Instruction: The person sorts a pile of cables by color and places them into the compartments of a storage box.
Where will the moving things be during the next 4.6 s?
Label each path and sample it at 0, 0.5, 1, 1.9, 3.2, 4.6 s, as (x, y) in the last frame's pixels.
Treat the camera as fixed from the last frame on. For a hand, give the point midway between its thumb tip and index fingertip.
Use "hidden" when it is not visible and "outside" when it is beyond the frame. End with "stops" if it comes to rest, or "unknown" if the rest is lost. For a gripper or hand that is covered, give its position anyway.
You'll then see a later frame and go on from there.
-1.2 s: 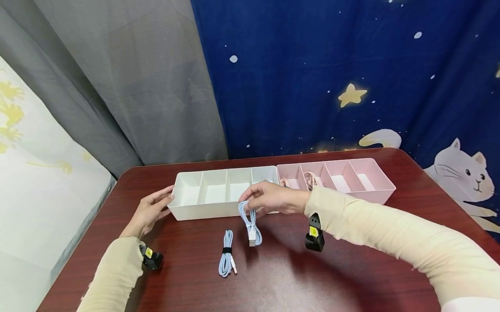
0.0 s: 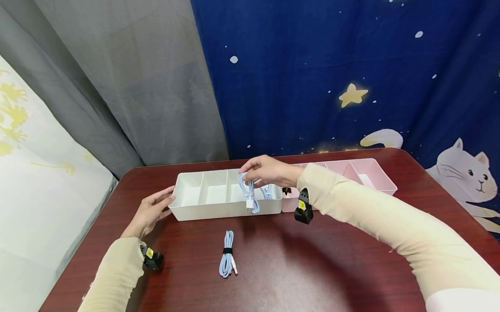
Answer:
light blue coiled USB cable: (249, 193) (247, 183) (245, 174) (241, 180) (238, 189) (242, 192)
right hand: (236, 178) (236, 168) (237, 158) (232, 167) (230, 179) (230, 176)

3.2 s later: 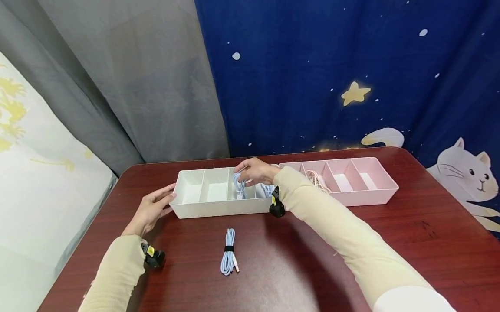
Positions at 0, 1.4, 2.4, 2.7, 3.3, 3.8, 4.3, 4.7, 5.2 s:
right hand: (231, 177) (232, 175) (231, 187) (230, 200) (225, 231) (223, 235) (222, 236) stops

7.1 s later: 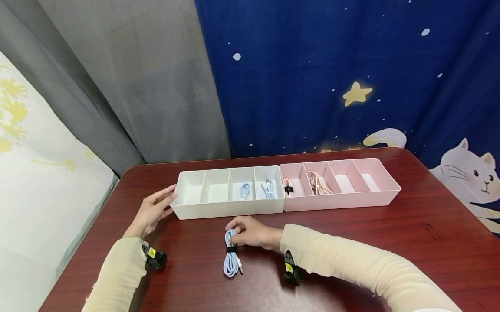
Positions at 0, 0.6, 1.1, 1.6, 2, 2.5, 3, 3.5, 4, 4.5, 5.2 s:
light blue cable with black strap: (231, 252) (234, 254) (237, 252) (236, 246) (240, 241) (239, 237) (235, 226) (233, 219) (232, 213) (230, 203) (225, 193)
right hand: (224, 238) (226, 238) (226, 236) (226, 229) (230, 225) (228, 220) (224, 209) (223, 202) (222, 196) (221, 186) (216, 177)

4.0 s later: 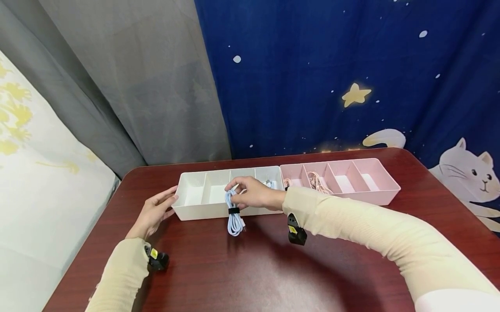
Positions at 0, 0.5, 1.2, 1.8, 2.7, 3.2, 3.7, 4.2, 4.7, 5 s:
light blue cable with black strap: (234, 213) (231, 203) (226, 193) (224, 186) (220, 179) (217, 182) (214, 181) (215, 181) (213, 188) (212, 190)
right hand: (224, 196) (222, 186) (218, 177) (215, 170) (214, 161) (209, 165) (206, 164) (206, 166) (205, 174) (205, 176)

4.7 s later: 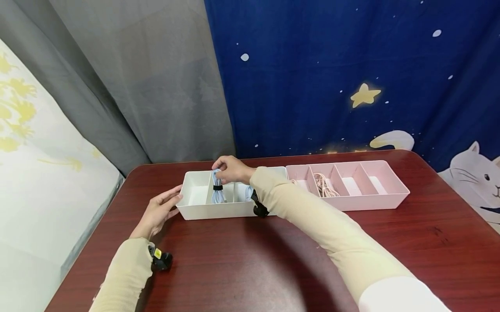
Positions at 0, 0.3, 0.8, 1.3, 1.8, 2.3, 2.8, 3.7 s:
right hand: (210, 173) (210, 176) (209, 181) (208, 182) (210, 179) (214, 176) (218, 168) (232, 173)

